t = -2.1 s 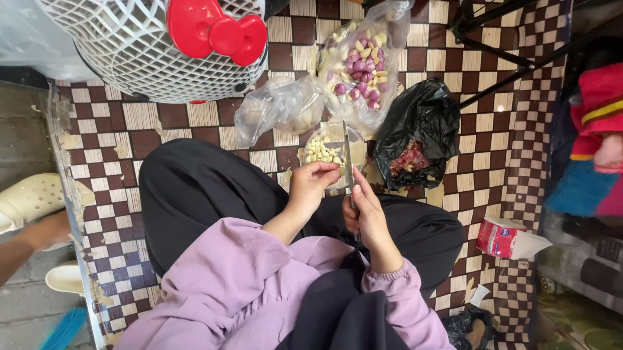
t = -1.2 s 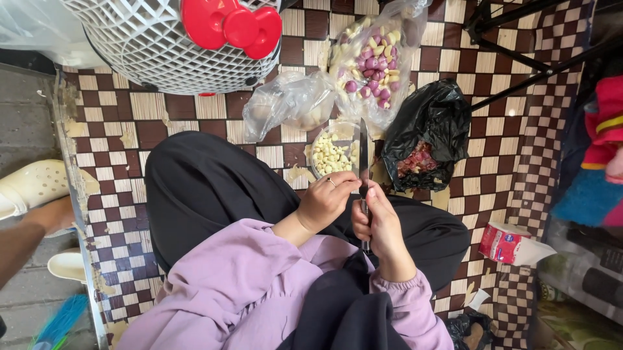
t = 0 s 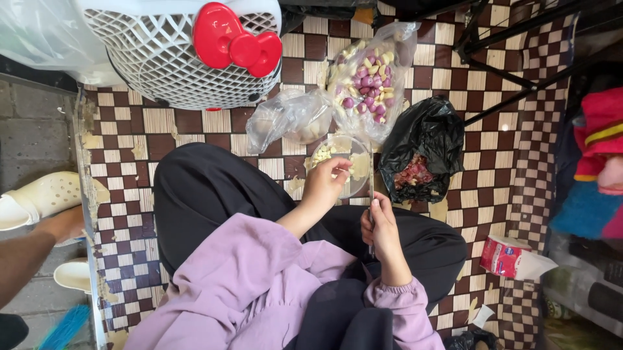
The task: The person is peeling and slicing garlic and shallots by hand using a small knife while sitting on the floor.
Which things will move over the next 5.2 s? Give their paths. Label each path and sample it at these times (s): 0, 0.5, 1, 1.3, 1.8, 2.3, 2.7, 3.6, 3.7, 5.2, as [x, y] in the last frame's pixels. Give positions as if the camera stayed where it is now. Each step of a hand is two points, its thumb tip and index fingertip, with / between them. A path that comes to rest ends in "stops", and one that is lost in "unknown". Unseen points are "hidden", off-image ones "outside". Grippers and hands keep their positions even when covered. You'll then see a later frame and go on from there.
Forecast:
small kitchen knife: [372, 192] [384, 189] [391, 191] [394, 191] [393, 187] [390, 187] [367, 196] [363, 190] [365, 189] [361, 195]
peeled garlic clove: hidden hidden hidden hidden hidden [381, 171] [361, 191] [356, 187] stops
left hand: [346, 175]/[352, 165] [362, 110]/[368, 104] [353, 65]/[354, 58] [361, 62]/[362, 65] [379, 86]/[378, 74] [379, 173]/[381, 162] [360, 195]/[357, 185] [356, 192]/[354, 179] [352, 190]/[350, 179] [351, 189]/[349, 180]
right hand: [377, 199]/[369, 192] [391, 200]/[382, 191] [397, 201]/[389, 193] [399, 201]/[391, 192] [398, 199]/[390, 188] [396, 203]/[388, 184] [373, 208]/[365, 190] [371, 196]/[359, 184] [373, 198]/[363, 183] [370, 203]/[360, 186]

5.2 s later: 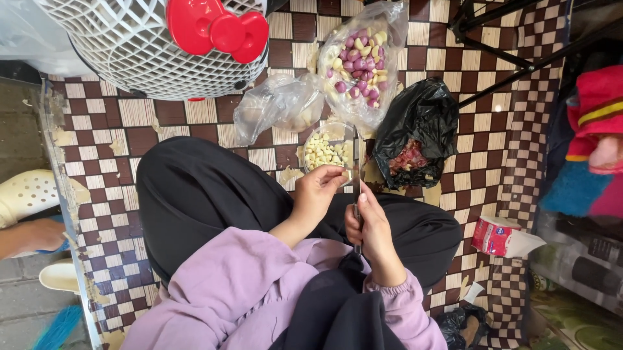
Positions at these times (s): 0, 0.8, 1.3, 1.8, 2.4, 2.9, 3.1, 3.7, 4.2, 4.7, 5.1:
small kitchen knife: [356, 185] [353, 180] [352, 181] [354, 178] [371, 178] [377, 178] [391, 172] [384, 171] [347, 178] stops
peeled garlic clove: [347, 175] [350, 184] [351, 188] [339, 164] hidden hidden hidden hidden hidden hidden hidden
peeled garlic clove: hidden hidden hidden hidden hidden [345, 54] [367, 125] [349, 189] [345, 172] [348, 180] [346, 178]
left hand: [345, 179]/[343, 170] [344, 182]/[350, 183] [349, 185]/[348, 185] [335, 163]/[340, 161] [343, 74]/[343, 68] [353, 75]/[348, 64] [360, 139]/[363, 125] [349, 199]/[349, 181] [340, 178]/[339, 165] [344, 183]/[340, 175] [342, 181]/[338, 174]
right hand: [365, 194]/[355, 176] [363, 194]/[352, 178] [360, 190]/[350, 182] [362, 186]/[354, 174] [378, 187]/[368, 174] [384, 187]/[374, 174] [398, 179]/[395, 164] [356, 189]/[394, 163] [355, 192]/[352, 169] [353, 190]/[348, 176] [350, 187]/[345, 179]

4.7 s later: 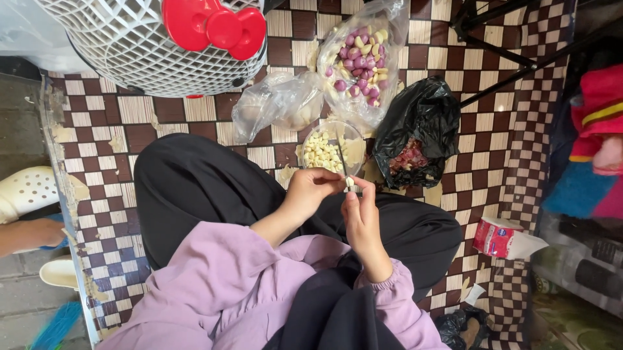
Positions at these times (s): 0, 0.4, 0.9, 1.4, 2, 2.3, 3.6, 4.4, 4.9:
small kitchen knife: [348, 181] [346, 183] [350, 175] [346, 181] [348, 183] [347, 180] [344, 179] [352, 178] [369, 178]
peeled garlic clove: [349, 182] [347, 180] [341, 169] [344, 176] [348, 180] [347, 177] [343, 176] hidden hidden
left hand: [345, 185]/[341, 177] [342, 182]/[339, 176] [339, 174]/[335, 165] [341, 179]/[337, 173] [343, 182]/[339, 177] [341, 177]/[338, 174] [342, 179]/[339, 175] [332, 180]/[331, 170] [352, 85]/[352, 86]
right hand: [354, 193]/[349, 178] [351, 189]/[346, 180] [360, 191]/[356, 169] [351, 194]/[344, 174] [354, 190]/[345, 177] [353, 185]/[344, 176] [348, 187]/[342, 176] [357, 181]/[354, 180] [374, 184]/[374, 168]

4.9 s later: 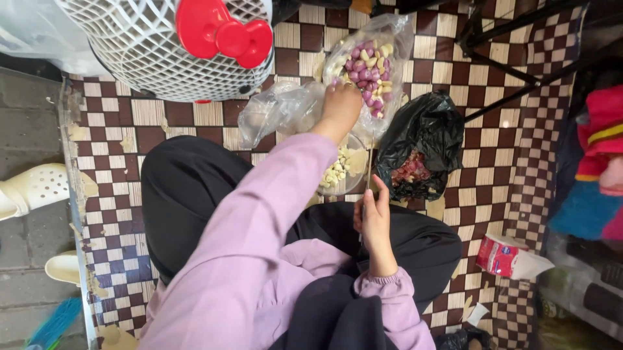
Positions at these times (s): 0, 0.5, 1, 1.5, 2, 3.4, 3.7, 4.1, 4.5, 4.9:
small kitchen knife: [368, 185] [372, 185] [374, 185] [357, 188] [338, 189] [339, 190] [338, 187] stops
peeled garlic clove: hidden hidden [366, 74] [344, 172] [339, 182] [338, 182] [340, 184] stops
left hand: [355, 94]/[355, 95] [335, 68]/[336, 72] [365, 74]/[365, 70] [344, 178]/[341, 164] [334, 190]/[331, 174] [337, 188]/[333, 176] [337, 188]/[333, 179] [340, 189]/[335, 179] [336, 184]/[336, 182] [339, 183]/[338, 182]
right hand: [372, 191]/[374, 176] [376, 195]/[375, 181] [374, 195]/[376, 179] [363, 200]/[360, 177] [343, 204]/[345, 182] [343, 200]/[341, 181] [343, 198]/[342, 180] [348, 194]/[341, 182] stops

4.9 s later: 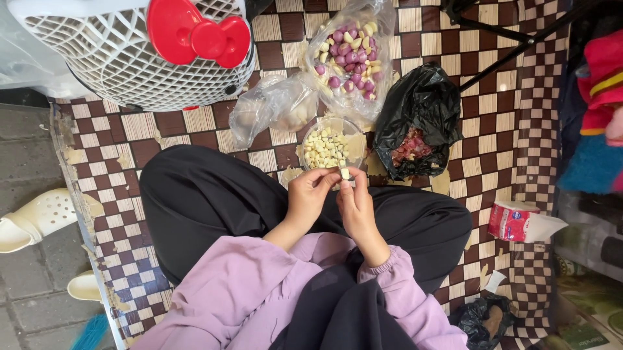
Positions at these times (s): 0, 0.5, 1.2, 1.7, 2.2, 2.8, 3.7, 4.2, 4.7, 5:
small kitchen knife: [344, 177] [346, 171] [342, 180] [344, 179] [344, 176] [344, 176] [368, 169] [378, 165] [378, 166] [383, 164]
left hand: [339, 174]/[338, 173] [329, 167]/[332, 162] [338, 174]/[335, 170] [340, 177]/[338, 175] [337, 175]/[337, 175] [339, 172]/[337, 168] [351, 131]/[353, 112] [334, 60]/[334, 61] [336, 56]/[340, 55] [369, 83]/[369, 75]
right hand: [347, 181]/[342, 171] [354, 178]/[358, 156] [347, 189]/[342, 171] [348, 186]/[343, 173] [348, 181]/[340, 175] [350, 178]/[342, 174] [374, 178]/[378, 158] [383, 177]/[384, 159] [384, 178]/[383, 161] [388, 177]/[388, 157]

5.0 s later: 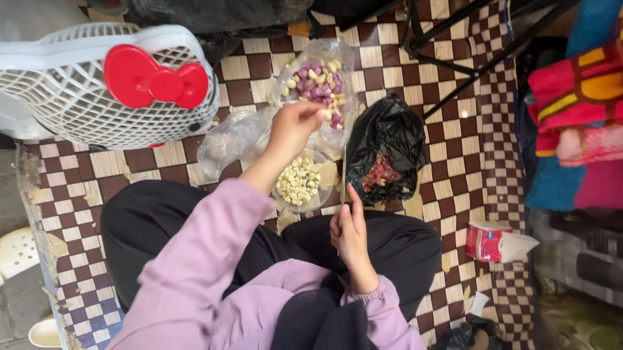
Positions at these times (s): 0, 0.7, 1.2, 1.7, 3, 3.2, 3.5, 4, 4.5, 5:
small kitchen knife: [344, 192] [310, 204] [311, 202] [307, 204] [317, 197] [320, 196] [330, 198] [337, 198] stops
clear bag of peeled shallots and garlic: [315, 91] [315, 91] [315, 91] [315, 91] [315, 91] [315, 91] [315, 91] [313, 101] stops
peeled garlic clove: [324, 114] [312, 199] [314, 203] [305, 198] [296, 188] hidden hidden hidden hidden hidden
left hand: [324, 118]/[324, 110] [307, 204]/[306, 194] [310, 205]/[308, 200] [304, 201]/[301, 194] [296, 193]/[294, 182] [297, 203]/[296, 183] [307, 156]/[314, 134] [278, 146]/[280, 152] [279, 135]/[283, 136] [304, 139]/[300, 131]
right hand: [349, 206]/[349, 185] [315, 220]/[313, 197] [315, 216]/[312, 201] [314, 219]/[311, 196] [324, 204]/[319, 190] [325, 204]/[328, 187] [335, 205]/[337, 189] [341, 209]/[341, 191] stops

